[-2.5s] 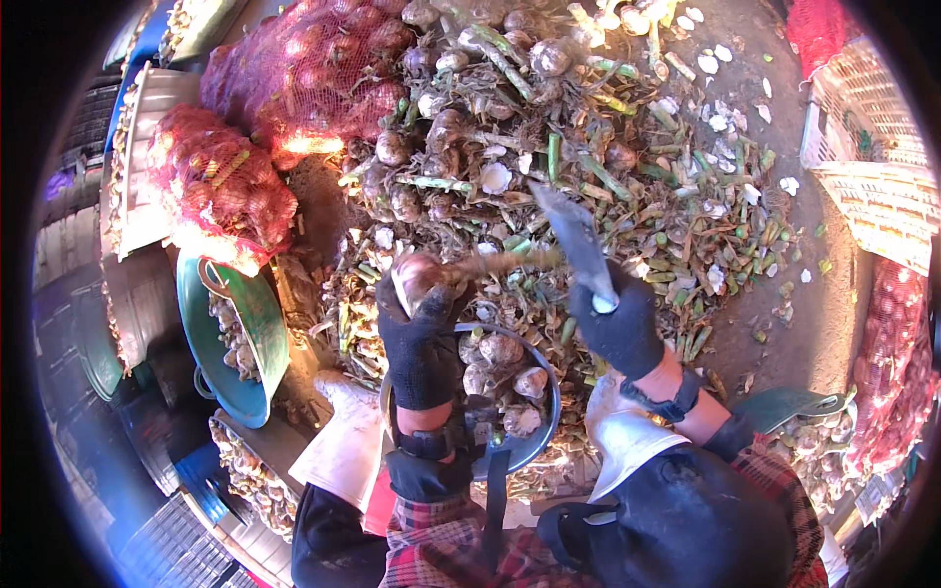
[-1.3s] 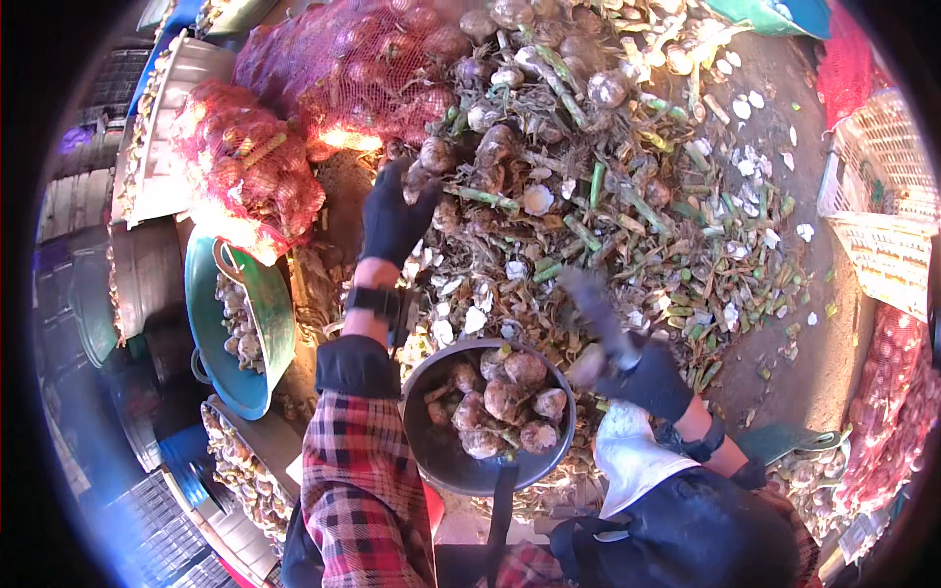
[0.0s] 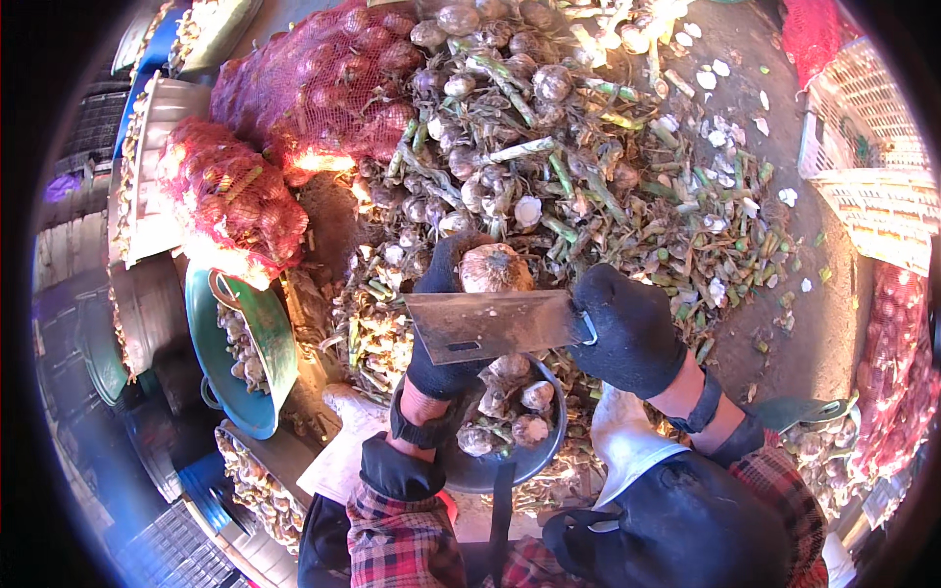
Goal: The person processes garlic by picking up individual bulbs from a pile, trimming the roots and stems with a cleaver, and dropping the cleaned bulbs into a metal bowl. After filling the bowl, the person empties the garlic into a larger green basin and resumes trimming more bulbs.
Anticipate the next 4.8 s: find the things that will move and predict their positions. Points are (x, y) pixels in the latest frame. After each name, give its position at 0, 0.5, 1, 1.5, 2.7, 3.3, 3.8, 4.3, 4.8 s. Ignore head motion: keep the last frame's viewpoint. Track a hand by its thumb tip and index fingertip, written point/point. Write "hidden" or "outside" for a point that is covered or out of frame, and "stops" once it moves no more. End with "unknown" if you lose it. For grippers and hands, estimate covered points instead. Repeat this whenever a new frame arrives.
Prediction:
steel cleaver: (493, 323) (531, 337) (534, 302) (536, 264) (552, 289) (545, 287) (497, 343) (498, 353) (613, 270)
garlic bulb: (494, 272) (507, 303) (492, 383) (410, 299) (474, 431) (474, 431) (474, 431) hidden hidden
garlic bulb: hidden hidden hidden hidden (411, 283) (368, 299) (472, 293) (508, 296) (460, 312)
left hand: (529, 331)/(483, 238) (545, 351)/(523, 284) (529, 412)/(509, 339) (430, 305)/(409, 274) (418, 297)/(403, 278) (367, 313)/(359, 274) (501, 342)/(463, 257) (514, 347)/(518, 295) (500, 333)/(470, 281)
right hand: (571, 324)/(584, 303) (566, 319)/(582, 292) (608, 273)/(620, 263) (550, 308)/(563, 305) (572, 327)/(581, 324) (564, 326)/(575, 326) (563, 337)/(572, 317) (567, 338)/(575, 318) (613, 274)/(621, 273)

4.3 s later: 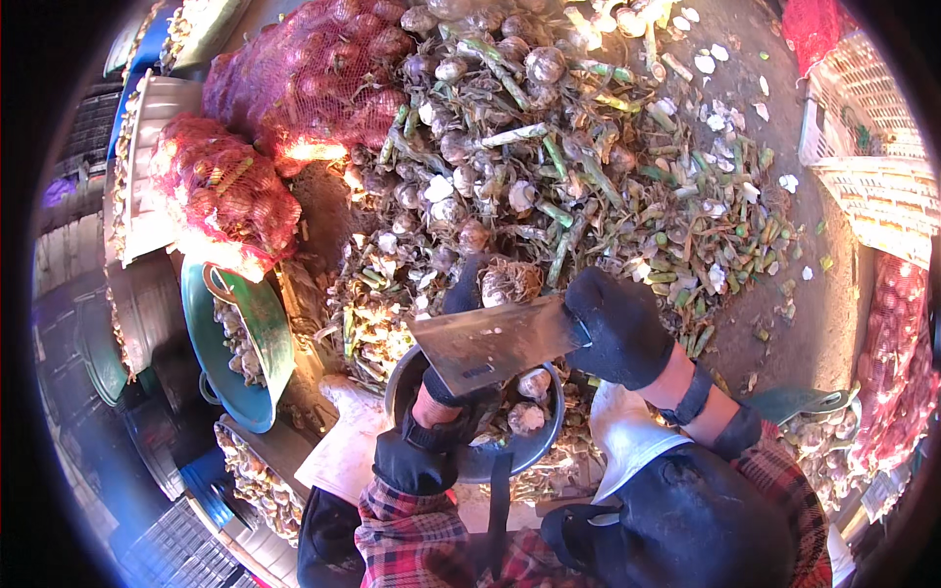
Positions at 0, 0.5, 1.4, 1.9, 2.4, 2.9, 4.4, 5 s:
steel cleaver: (497, 341) (614, 257) (562, 261) (578, 269) (580, 251) (495, 345) (519, 289) (507, 336)
garlic bulb: (507, 284) (457, 299) (456, 319) (445, 369) hidden hidden hidden hidden
garlic bulb: hidden (590, 291) (593, 292) (595, 292) (555, 295) (504, 294) hidden hidden
garlic bulb: hidden hidden hidden hidden hidden hidden (435, 266) (494, 294)
left hand: (513, 335)/(517, 282) (498, 321)/(467, 268) (467, 331)/(457, 293) (472, 388)/(455, 348) (552, 342)/(524, 298) (522, 346)/(502, 310) (444, 287)/(422, 235) (520, 345)/(516, 322)
right hand: (567, 326)/(575, 305) (614, 261)/(623, 261) (573, 303)/(585, 304) (599, 307)/(618, 291) (571, 319)/(588, 295) (566, 341)/(576, 314) (561, 310)/(574, 296) (551, 313)/(559, 294)

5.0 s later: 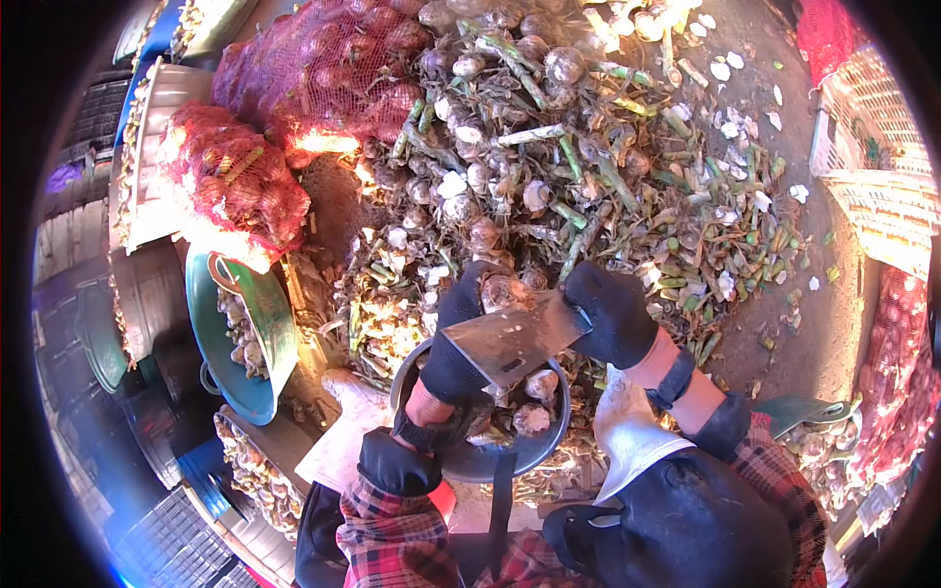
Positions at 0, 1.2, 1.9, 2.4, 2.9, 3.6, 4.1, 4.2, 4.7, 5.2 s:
steel cleaver: (515, 337) (489, 225) (519, 293) (507, 319) (538, 243) (546, 256) (613, 126) (646, 114) (585, 293) (518, 321)
garlic bulb: (503, 294) (450, 384) hidden hidden hidden hidden hidden hidden hidden hidden
garlic bulb: (484, 234) (484, 234) (513, 260) (516, 274) (556, 347) (482, 298) (468, 378) (488, 365) hidden hidden
garlic bulb: hidden hidden hidden hidden hidden hidden (490, 250) (490, 250) (498, 239) (529, 277)
left hand: (528, 346)/(524, 323) (472, 400)/(460, 359) (501, 279)/(499, 250) (541, 331)/(522, 277) (563, 368)/(555, 312) (484, 306)/(493, 278) (469, 408)/(448, 357) (503, 375)/(482, 331) (507, 235)/(522, 232) (553, 329)/(531, 277)
right hand: (559, 315)/(569, 296) (543, 243)/(546, 229) (544, 332)/(552, 315) (579, 324)/(593, 305) (597, 291)/(608, 278) (567, 299)/(577, 296) (627, 174)/(647, 174) (641, 166)/(657, 171) (604, 335)/(617, 325) (592, 325)/(596, 299)

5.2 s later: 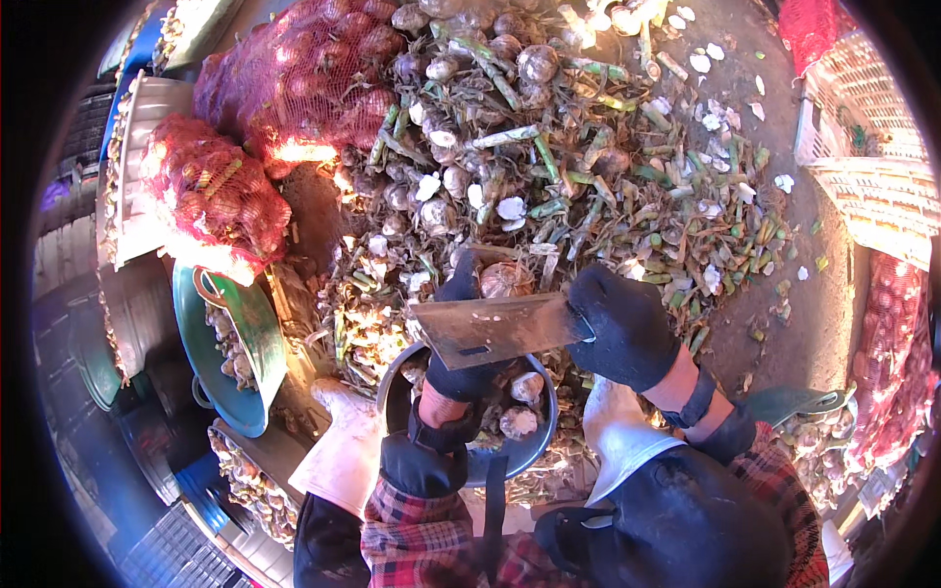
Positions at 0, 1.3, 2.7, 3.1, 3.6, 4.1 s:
steel cleaver: (496, 328) (616, 121) (503, 339) (577, 248) (604, 270) (557, 267)
garlic bulb: (506, 282) (452, 411) hidden hidden hidden hidden
garlic bulb: (612, 163) (609, 160) (500, 289) (498, 325) (467, 307) (489, 309)
left hand: (532, 334)/(507, 282) (473, 415)/(456, 378) (536, 345)/(510, 269) (546, 372)/(522, 291) (511, 336)/(472, 277) (480, 333)/(496, 283)
right hand: (571, 328)/(574, 302) (594, 159)/(620, 153) (568, 331)/(573, 300) (610, 279)/(619, 263) (597, 285)/(606, 278) (569, 285)/(578, 281)

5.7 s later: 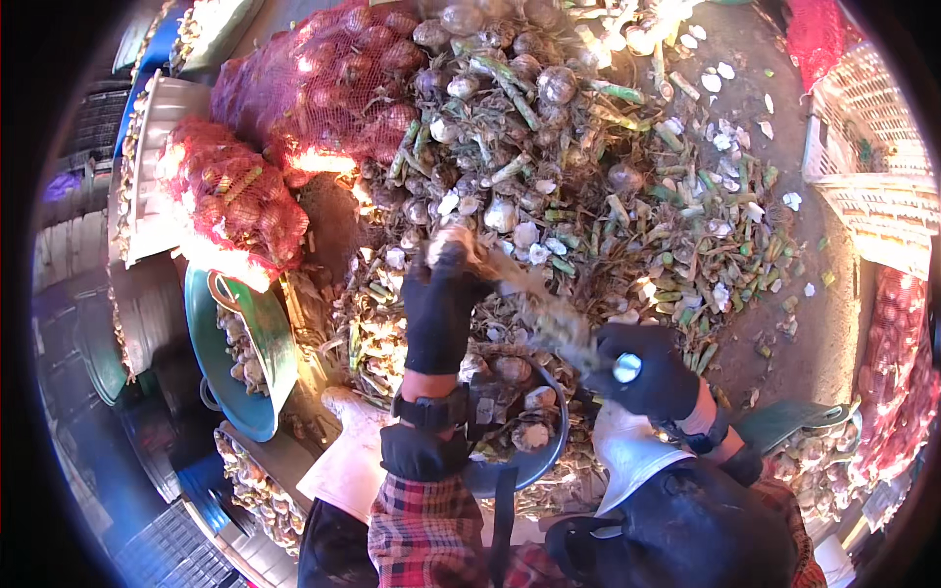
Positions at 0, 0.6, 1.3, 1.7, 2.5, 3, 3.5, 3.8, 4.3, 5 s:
steel cleaver: (581, 335) (506, 344) (642, 201) (554, 244) (623, 147) (618, 250) (534, 318) (550, 329) (531, 326) (561, 250)
garlic bulb: (454, 248) (520, 279) (405, 255) (483, 295) (456, 434) hidden hidden hidden hidden hidden
garlic bulb: (625, 179) (625, 179) hidden hidden (625, 174) (580, 262) (549, 263) (552, 287) (536, 289) (478, 297)
left hand: (454, 241)/(472, 244) (557, 325)/(515, 245) (458, 257)/(399, 228) (497, 308)/(484, 263) (459, 471)/(450, 430) (589, 284)/(564, 236) (578, 314)/(543, 246) (573, 351)/(561, 290) (574, 337)/(551, 280) (492, 308)/(485, 271)
right hand: (596, 379)/(602, 357) (600, 334)/(609, 310) (633, 253)/(640, 257) (567, 287)/(576, 282) (616, 178)/(638, 180) (588, 287)/(616, 257) (614, 320)/(625, 297) (598, 304)/(606, 283) (593, 329)/(602, 302) (567, 291)/(576, 286)

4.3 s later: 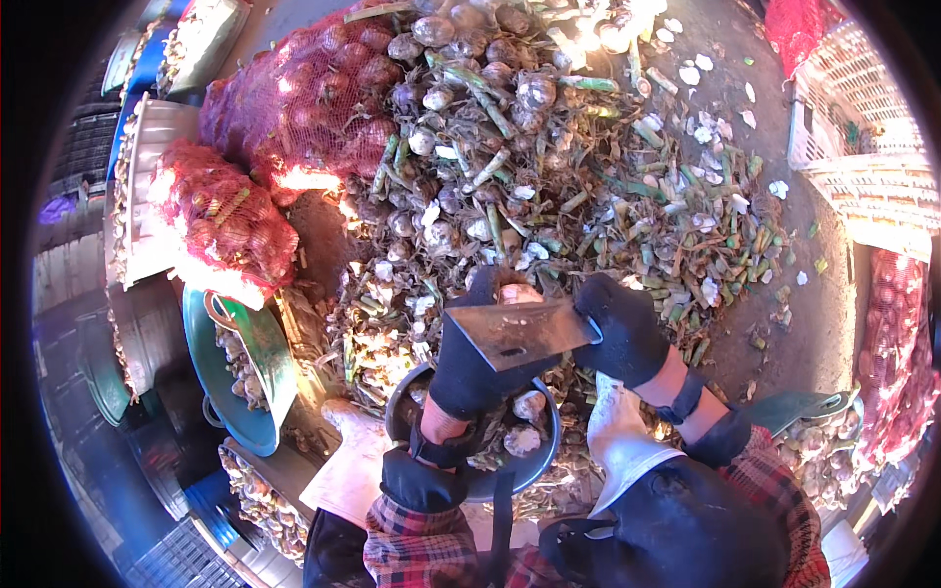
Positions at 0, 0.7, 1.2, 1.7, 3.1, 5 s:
steel cleaver: (518, 331) (544, 255) (556, 257) (553, 257) (478, 359) (551, 303)
garlic bulb: (518, 295) (461, 305) (462, 441) (462, 437) hidden hidden
garlic bulb: hidden (442, 237) (442, 237) (434, 219) (463, 316) (415, 394)
left hand: (558, 341)/(533, 286) (474, 316)/(467, 279) (461, 453)/(457, 418) (438, 249)/(462, 221) (502, 358)/(467, 269) (394, 397)/(444, 334)
right hand: (581, 331)/(587, 304) (552, 295)/(561, 289) (567, 295)/(574, 290) (578, 298)/(585, 295) (553, 355)/(557, 328) (559, 324)/(565, 320)

